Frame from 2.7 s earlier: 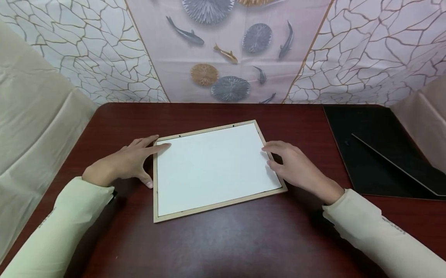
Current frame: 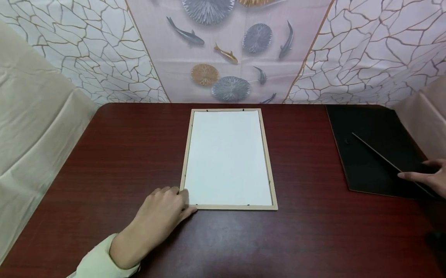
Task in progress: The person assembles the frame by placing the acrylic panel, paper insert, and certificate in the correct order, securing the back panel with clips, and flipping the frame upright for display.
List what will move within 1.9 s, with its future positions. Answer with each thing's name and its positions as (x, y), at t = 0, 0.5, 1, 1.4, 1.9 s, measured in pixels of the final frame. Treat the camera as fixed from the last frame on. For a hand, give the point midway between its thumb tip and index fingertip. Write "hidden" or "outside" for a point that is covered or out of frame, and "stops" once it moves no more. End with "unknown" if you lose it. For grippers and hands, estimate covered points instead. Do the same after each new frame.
black back panel with stand: (384, 151) (376, 152) (357, 151) (351, 156) hidden
left hand: (192, 208) (194, 195) stops
right hand: (420, 164) (410, 167) (398, 172) (395, 174) unknown

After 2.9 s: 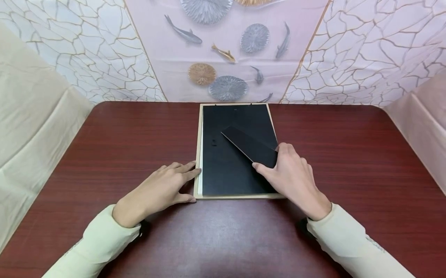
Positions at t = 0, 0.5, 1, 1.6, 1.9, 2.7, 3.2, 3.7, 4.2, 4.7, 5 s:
right hand: (271, 159) (266, 161) (265, 165) (265, 161) (264, 162) (269, 164) (275, 175) (271, 172) (271, 171) (272, 172) (272, 174)

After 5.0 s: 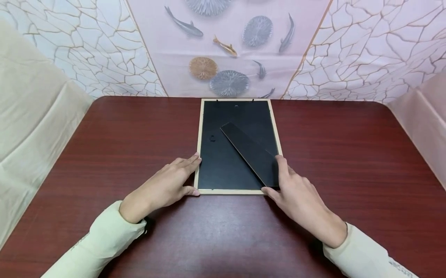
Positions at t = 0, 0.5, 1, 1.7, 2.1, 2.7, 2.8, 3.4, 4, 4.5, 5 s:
right hand: (274, 172) (278, 195) (280, 194) (277, 196) (277, 196) (276, 197) (276, 198) (294, 179) (290, 177) (290, 180) (292, 177)

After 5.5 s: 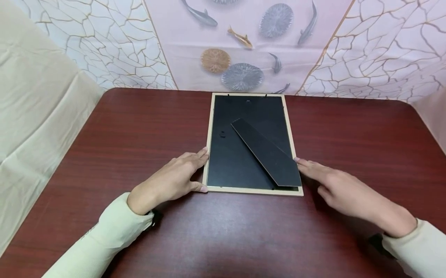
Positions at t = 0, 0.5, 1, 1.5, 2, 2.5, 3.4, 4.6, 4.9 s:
right hand: (309, 172) (296, 121) (290, 114) (290, 111) (289, 112) (286, 114) (277, 99) (276, 104) (275, 108)

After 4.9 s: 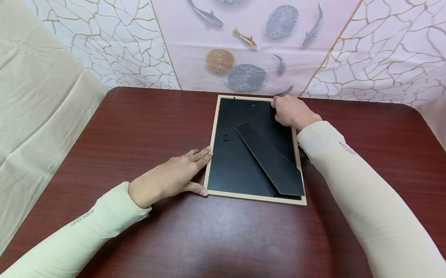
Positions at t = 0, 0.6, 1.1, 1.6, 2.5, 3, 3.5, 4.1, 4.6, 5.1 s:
left hand: (214, 173) (215, 173) (214, 173) (214, 173) (215, 173) (218, 158) (219, 148) (220, 147) (219, 147) (218, 151)
right hand: (279, 109) (262, 104) (244, 99) (245, 100) (242, 105) (230, 111) (228, 114) (230, 115) (231, 115) (231, 125)

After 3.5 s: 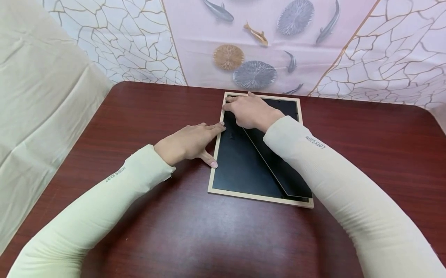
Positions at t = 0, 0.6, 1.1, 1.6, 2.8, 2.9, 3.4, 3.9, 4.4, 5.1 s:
left hand: (226, 147) (226, 146) (225, 146) (225, 150) (225, 159) stops
right hand: (235, 112) (237, 113) (238, 113) (238, 123) (233, 163) (233, 163) (236, 165) (235, 169) (233, 174) (228, 166)

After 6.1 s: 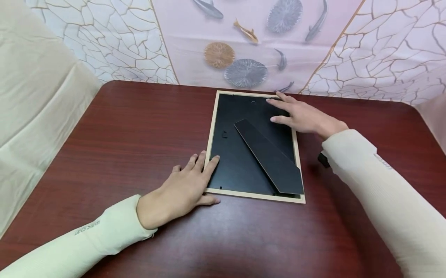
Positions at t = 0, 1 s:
right hand: (271, 111) (278, 118)

